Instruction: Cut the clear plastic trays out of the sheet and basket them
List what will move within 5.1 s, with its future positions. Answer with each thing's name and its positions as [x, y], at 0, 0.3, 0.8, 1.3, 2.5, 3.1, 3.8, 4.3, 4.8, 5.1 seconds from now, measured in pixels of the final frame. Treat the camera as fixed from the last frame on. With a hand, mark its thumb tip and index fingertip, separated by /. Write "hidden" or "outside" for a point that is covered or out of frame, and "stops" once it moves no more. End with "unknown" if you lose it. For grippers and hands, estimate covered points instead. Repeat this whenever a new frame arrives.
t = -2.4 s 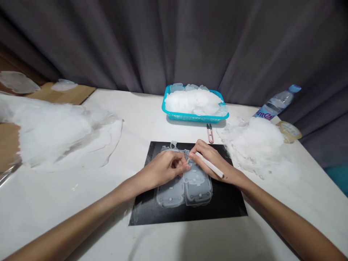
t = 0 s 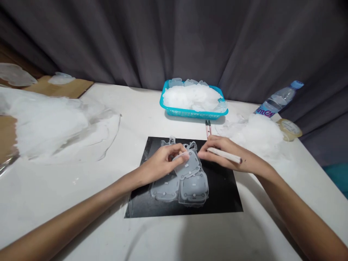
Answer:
white craft knife: [223, 154] [221, 157] [225, 159] [222, 163] [219, 161] [223, 154] [218, 158] [220, 162] [212, 156] [224, 170]
clear plastic tray sheet: [178, 180] [178, 180] [178, 182] [179, 181] [184, 177] [184, 174] [184, 176] [183, 176] [186, 174] [184, 177]
small clear plastic tray: [187, 165] [185, 160] [184, 163] [182, 161] [180, 169] [177, 169] [180, 166] [181, 168] [177, 172] [176, 163]
left hand: [191, 155]/[185, 162] [191, 154]/[186, 156] [196, 164]/[189, 162] [194, 168]/[191, 170] [191, 165]/[183, 172] [189, 171]/[187, 166] [192, 167]/[187, 163] [192, 172]/[188, 170] [185, 179]/[184, 177] [186, 170]/[187, 168]
right hand: [199, 154]/[202, 156] [199, 163]/[197, 164] [198, 163]/[199, 166] [200, 160]/[201, 162] [194, 156]/[195, 159] [200, 152]/[199, 152] [190, 161]/[193, 164] [194, 165]/[195, 168] [198, 145]/[194, 142] [193, 159]/[190, 154]

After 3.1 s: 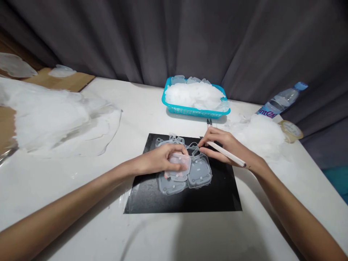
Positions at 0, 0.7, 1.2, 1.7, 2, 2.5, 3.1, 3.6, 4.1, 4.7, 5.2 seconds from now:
white craft knife: [225, 153] [220, 156] [221, 161] [213, 155] [226, 168] [234, 186] [239, 186] [242, 182] [241, 184] [230, 142] [216, 85]
small clear plastic tray: [178, 167] [181, 164] [181, 166] [178, 170] [178, 160] [179, 158] [182, 155] [182, 155] [190, 156] [198, 139] hidden
left hand: [190, 169]/[187, 164] [193, 165]/[187, 161] [193, 170]/[189, 168] [186, 177]/[185, 174] [188, 168]/[188, 166] [189, 166]/[188, 160] [190, 164]/[188, 160] [191, 161]/[187, 160] [185, 160]/[181, 161] [182, 165]/[179, 148] [174, 167]/[175, 148]
right hand: [202, 150]/[200, 150] [191, 159]/[194, 162] [195, 164]/[196, 166] [199, 143]/[196, 140] [195, 156]/[192, 152] [197, 160]/[196, 158] [201, 158]/[200, 157] [204, 156]/[202, 155] [204, 156]/[202, 157] [205, 131]/[207, 134] [210, 77]/[211, 83]

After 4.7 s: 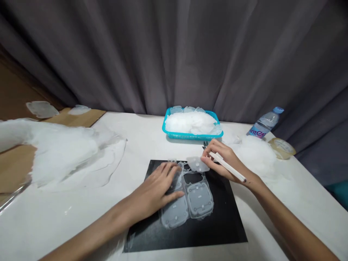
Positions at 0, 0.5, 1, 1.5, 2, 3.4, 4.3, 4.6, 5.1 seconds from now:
white craft knife: [226, 166] [211, 114] [206, 191] [219, 207] [218, 212] [213, 238] [214, 231] [211, 234] [213, 241]
clear plastic tray sheet: [185, 195] [183, 193] [186, 199] [191, 208] [187, 210] [189, 206] stops
small clear plastic tray: [176, 180] [171, 181] [173, 185] [180, 190] [181, 192] stops
small clear plastic tray: [200, 199] [200, 199] [200, 199] [201, 229] [196, 237] stops
left hand: [185, 191]/[182, 172] [177, 193]/[177, 173] [173, 207]/[176, 184] [170, 188]/[172, 169] [166, 168]/[166, 171] [182, 221]/[186, 186] stops
right hand: [204, 157]/[205, 159] [204, 108]/[206, 112] [184, 191]/[185, 190] [194, 208]/[197, 207] [191, 222]/[197, 220] [187, 215]/[181, 215] [187, 214]/[185, 212] [186, 215]/[184, 212] [190, 214]/[189, 216]

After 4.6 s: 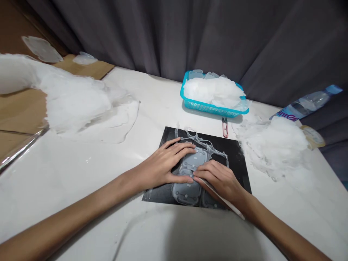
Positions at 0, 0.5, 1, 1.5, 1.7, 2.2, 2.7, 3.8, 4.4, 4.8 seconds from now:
white craft knife: [222, 199] [222, 204] [225, 204] [218, 197] [221, 201] [248, 149] [240, 172] [229, 179] [222, 179] [231, 177]
clear plastic tray sheet: [201, 173] [201, 173] [201, 173] [201, 173] [200, 172] [200, 168] [196, 177] [196, 176] [196, 179] [196, 179]
small clear plastic tray: [196, 159] [196, 159] [196, 159] [196, 159] [195, 154] [221, 137] [189, 159] [161, 142] [180, 159] [182, 167]
small clear plastic tray: [212, 201] [212, 201] [212, 201] [212, 201] [212, 201] [214, 182] [208, 190] stops
left hand: [193, 184]/[196, 154] [194, 185]/[196, 155] [194, 183]/[198, 154] [194, 180]/[195, 153] [192, 167]/[180, 160] [193, 170]/[174, 175] [195, 163]/[193, 153] [165, 125]/[162, 129] [186, 145]/[181, 150] [191, 158]/[188, 155]
right hand: [196, 179]/[195, 177] [200, 179]/[198, 181] [203, 177]/[201, 181] [195, 175]/[193, 165] [198, 172]/[193, 162] [231, 137]/[226, 137] [209, 160]/[197, 152] [212, 156]/[210, 160] [196, 158]/[196, 161] [197, 160]/[200, 166]

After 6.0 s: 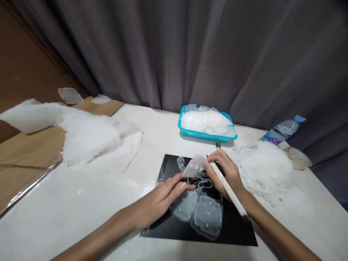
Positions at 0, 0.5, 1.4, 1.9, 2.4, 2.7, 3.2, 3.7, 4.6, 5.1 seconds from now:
white craft knife: [227, 188] [226, 111] [222, 120] [237, 206] [235, 215] [234, 217] [233, 226] [236, 230] [228, 223] [229, 230]
clear plastic tray sheet: [196, 202] [194, 198] [189, 187] [190, 183] [191, 177] stops
small clear plastic tray: [195, 167] [205, 113] hidden hidden hidden hidden hidden hidden hidden hidden
small clear plastic tray: [207, 217] [206, 216] [200, 199] [201, 190] [204, 188] stops
left hand: [185, 186]/[194, 181] [183, 203]/[182, 180] [180, 185]/[170, 169] [196, 199]/[196, 172] [200, 217]/[205, 203] [200, 218]/[202, 206] [200, 217]/[202, 206] [201, 215]/[204, 206] [197, 213]/[203, 208] [202, 200]/[202, 213]
right hand: [207, 164]/[206, 167] [212, 104]/[210, 109] [217, 109]/[216, 115] [212, 199]/[211, 199] [209, 208]/[210, 207] [208, 207]/[208, 206] [205, 207]/[206, 207] [209, 207]/[213, 213] [204, 205]/[202, 198] [206, 205]/[202, 196]

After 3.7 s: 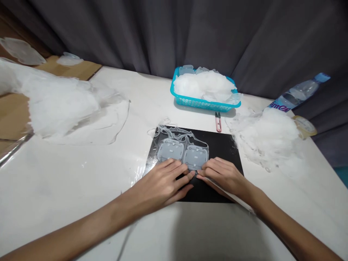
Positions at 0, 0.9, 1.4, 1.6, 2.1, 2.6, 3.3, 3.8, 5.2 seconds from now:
white craft knife: [227, 194] [219, 188] [220, 194] [220, 196] [241, 158] [253, 166] [227, 183] [219, 186] [211, 190]
clear plastic tray sheet: [182, 148] [182, 148] [181, 148] [180, 147] [184, 146] [188, 147] [179, 147] [176, 145] [178, 138]
small clear plastic tray: [196, 158] [196, 158] [195, 156] [193, 158] [197, 145] [191, 159] [179, 162] [154, 136] [172, 154]
left hand: [192, 183]/[196, 174] [188, 181]/[195, 176] [193, 169]/[193, 181] [194, 172]/[193, 180] [182, 173]/[169, 182] [188, 160]/[185, 159] [188, 158]/[187, 161] [161, 128]/[158, 136] [185, 158]/[173, 151]
right hand: [201, 175]/[205, 180] [196, 174]/[194, 167] [198, 174]/[194, 166] [196, 176]/[192, 170] [213, 141]/[211, 145] [208, 149]/[198, 143] [197, 158]/[190, 158] [203, 151]/[203, 160] [194, 157]/[190, 159]

